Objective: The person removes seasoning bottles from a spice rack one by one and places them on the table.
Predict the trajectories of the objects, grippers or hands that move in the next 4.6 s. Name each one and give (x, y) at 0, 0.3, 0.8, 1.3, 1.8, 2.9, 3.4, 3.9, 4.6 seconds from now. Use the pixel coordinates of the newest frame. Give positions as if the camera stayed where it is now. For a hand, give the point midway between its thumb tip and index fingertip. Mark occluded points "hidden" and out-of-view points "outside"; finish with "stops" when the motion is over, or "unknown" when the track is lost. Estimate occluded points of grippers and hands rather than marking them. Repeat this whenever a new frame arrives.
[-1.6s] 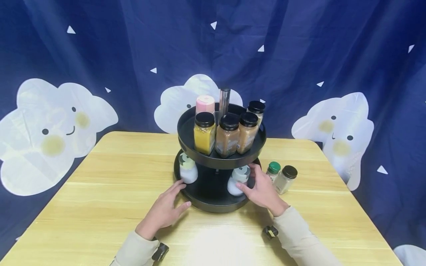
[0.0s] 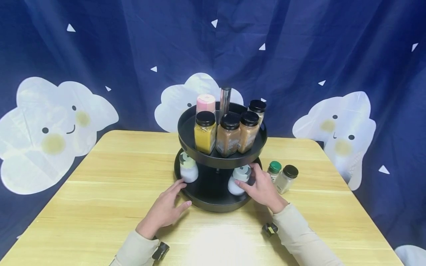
white seasoning bottle with pale blue cap: (239, 180) (239, 180) (239, 180) (240, 180) (243, 178) (247, 176) (251, 174) (254, 171) (261, 170)
right hand: (240, 175) (241, 175) (241, 175) (242, 174) (245, 173) (249, 171) (254, 169) (257, 166) (265, 166)

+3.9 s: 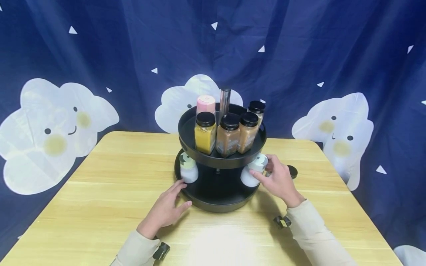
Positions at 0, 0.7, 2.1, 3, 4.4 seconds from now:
white seasoning bottle with pale blue cap: (254, 171) (260, 170) (273, 175) (273, 182) (270, 186)
right hand: (257, 166) (264, 166) (276, 170) (277, 179) (274, 183)

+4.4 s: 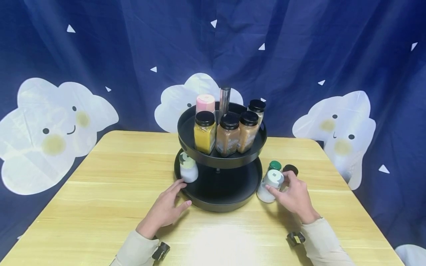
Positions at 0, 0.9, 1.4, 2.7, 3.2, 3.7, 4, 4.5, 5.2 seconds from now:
left hand: (186, 194) (187, 194) (187, 194) (182, 163) (188, 161) stops
right hand: (274, 183) (267, 185) (240, 193) (235, 203) stops

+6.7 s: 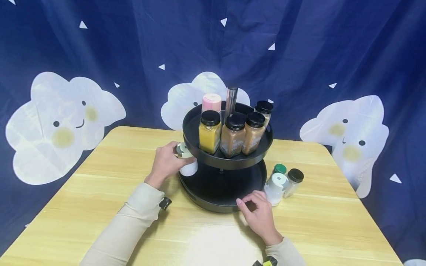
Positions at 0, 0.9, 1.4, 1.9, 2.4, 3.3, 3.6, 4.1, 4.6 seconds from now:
white seasoning bottle with pale green cap: (187, 160) (180, 156) (175, 155) (168, 156) (164, 158) (163, 166) stops
left hand: (187, 155) (180, 152) (174, 151) (169, 151) (163, 153) (161, 161) stops

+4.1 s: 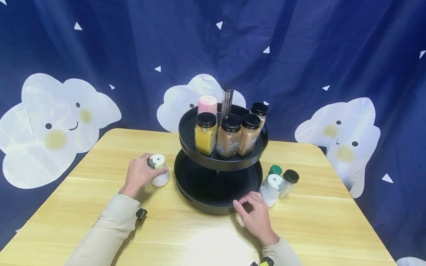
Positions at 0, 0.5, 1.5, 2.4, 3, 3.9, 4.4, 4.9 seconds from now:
white seasoning bottle with pale green cap: (158, 170) (159, 169) (153, 161) stops
seasoning bottle with pink cap: (207, 109) (207, 109) (207, 109) (207, 109) (207, 109) (207, 109) (207, 109) (212, 127)
left hand: (158, 166) (158, 166) (153, 155) (187, 144) (188, 146) (190, 145) (194, 133) (206, 120)
right hand: (236, 205) (236, 205) (239, 198) (205, 166) (207, 161) (245, 157) (253, 155) (253, 156)

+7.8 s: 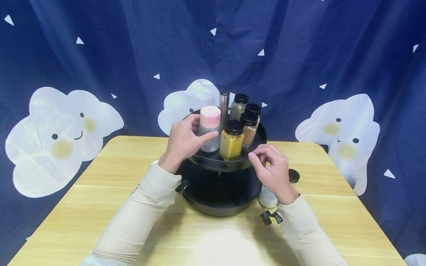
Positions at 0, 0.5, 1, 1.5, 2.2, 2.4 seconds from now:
seasoning bottle with pink cap: (210, 129) (208, 128) (207, 127) (202, 126) stops
left hand: (208, 127) (206, 126) (204, 125) (201, 123) stops

